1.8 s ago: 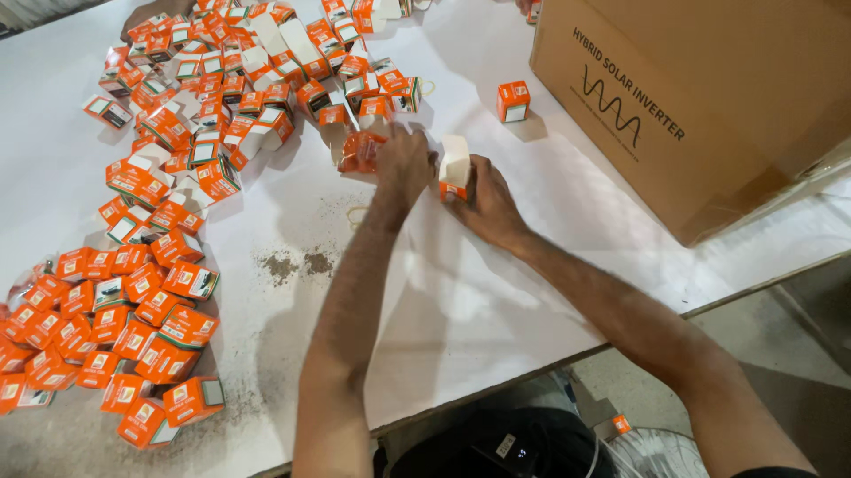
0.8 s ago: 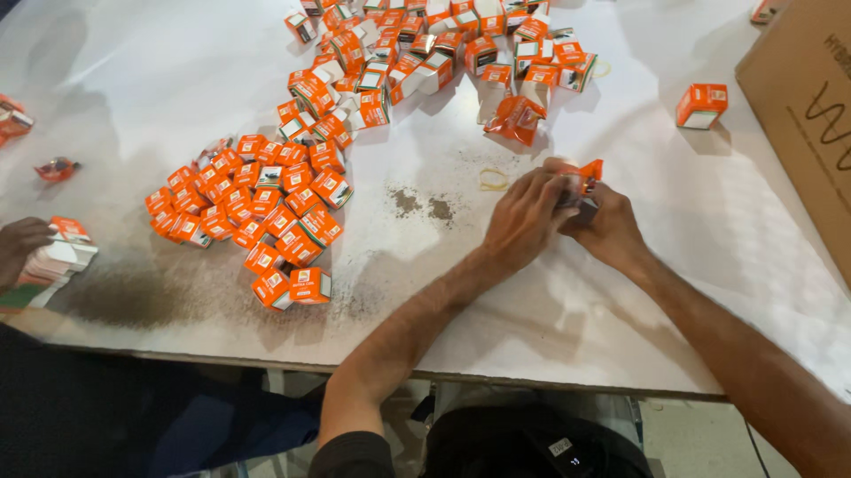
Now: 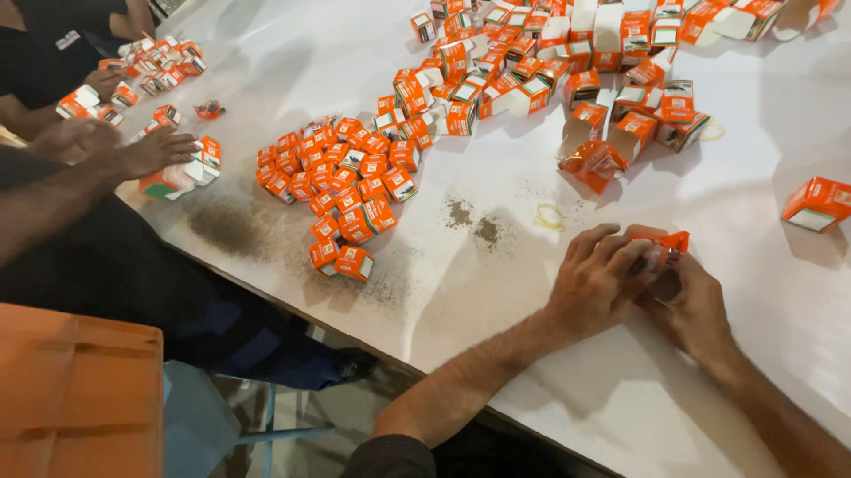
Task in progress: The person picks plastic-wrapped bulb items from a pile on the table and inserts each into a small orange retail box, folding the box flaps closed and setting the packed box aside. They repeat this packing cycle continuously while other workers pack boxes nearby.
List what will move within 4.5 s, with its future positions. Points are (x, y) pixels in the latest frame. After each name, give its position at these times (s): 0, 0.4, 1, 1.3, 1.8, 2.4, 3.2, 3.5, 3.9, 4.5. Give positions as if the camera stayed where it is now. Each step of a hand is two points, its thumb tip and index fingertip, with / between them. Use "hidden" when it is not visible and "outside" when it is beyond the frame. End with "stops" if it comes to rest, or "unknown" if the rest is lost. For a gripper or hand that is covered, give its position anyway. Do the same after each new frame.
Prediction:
small orange retail box: (661, 276) (650, 273) (640, 270) (629, 270) (640, 273) (644, 269) (650, 268) (647, 263) (637, 260) (646, 258)
bulb in orange plastic wrapper: (660, 252) (653, 250) (646, 250) (640, 248) (645, 250) (651, 245) (664, 241) (664, 236) (647, 235) (662, 230)
left hand: (648, 274)/(649, 240) (640, 283)/(642, 241) (632, 284)/(640, 240) (627, 289)/(634, 238) (631, 298)/(636, 239) (626, 259)/(606, 230) (637, 252)/(640, 231) (647, 243)/(653, 223) (631, 233)/(632, 225) (641, 234)/(639, 239)
right hand: (635, 292)/(652, 259) (630, 289)/(643, 249) (627, 290)/(635, 253) (621, 288)/(631, 250) (621, 284)/(629, 239) (623, 287)/(643, 243) (635, 282)/(654, 250) (633, 277)/(658, 252) (622, 276)/(648, 242) (631, 275)/(656, 245)

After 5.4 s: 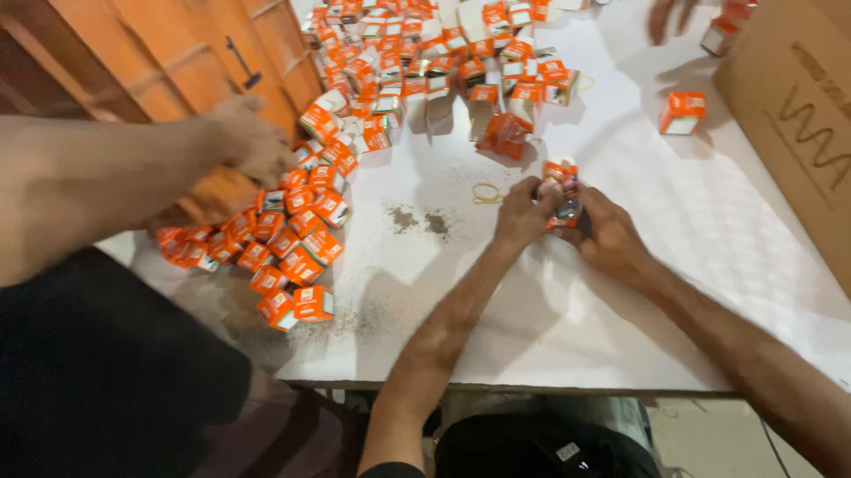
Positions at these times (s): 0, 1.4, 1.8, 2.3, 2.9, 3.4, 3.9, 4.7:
small orange retail box: (564, 212) (555, 210) (565, 213) (575, 213) (574, 217) (572, 218) (569, 223) (625, 145)
small orange retail box: hidden hidden (475, 155) (475, 155) (475, 155) (475, 155) (475, 155) (536, 179)
left hand: (559, 182)/(547, 194) (544, 201)/(547, 199) (553, 219)/(561, 197) (554, 221)/(557, 212) (549, 226)/(562, 213) (544, 225)/(548, 218) (546, 232)/(552, 223) (485, 233)/(490, 172)
right hand: (554, 231)/(565, 189) (552, 234)/(552, 202) (550, 231)/(581, 199) (549, 238)/(570, 186) (549, 237)/(566, 185) (546, 241)/(562, 182) (551, 236)/(556, 210) (537, 224)/(536, 190)

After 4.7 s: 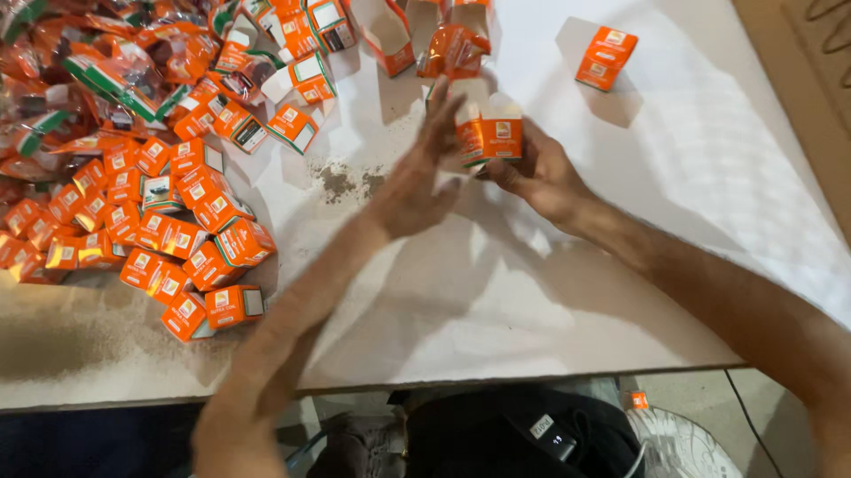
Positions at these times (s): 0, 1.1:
small orange retail box: (489, 137) (496, 79)
bunch of orange and green bulb packets: (122, 82) (345, 43)
left hand: (438, 179)/(437, 103) outside
right hand: (498, 166)/(495, 121) (492, 187)/(509, 132)

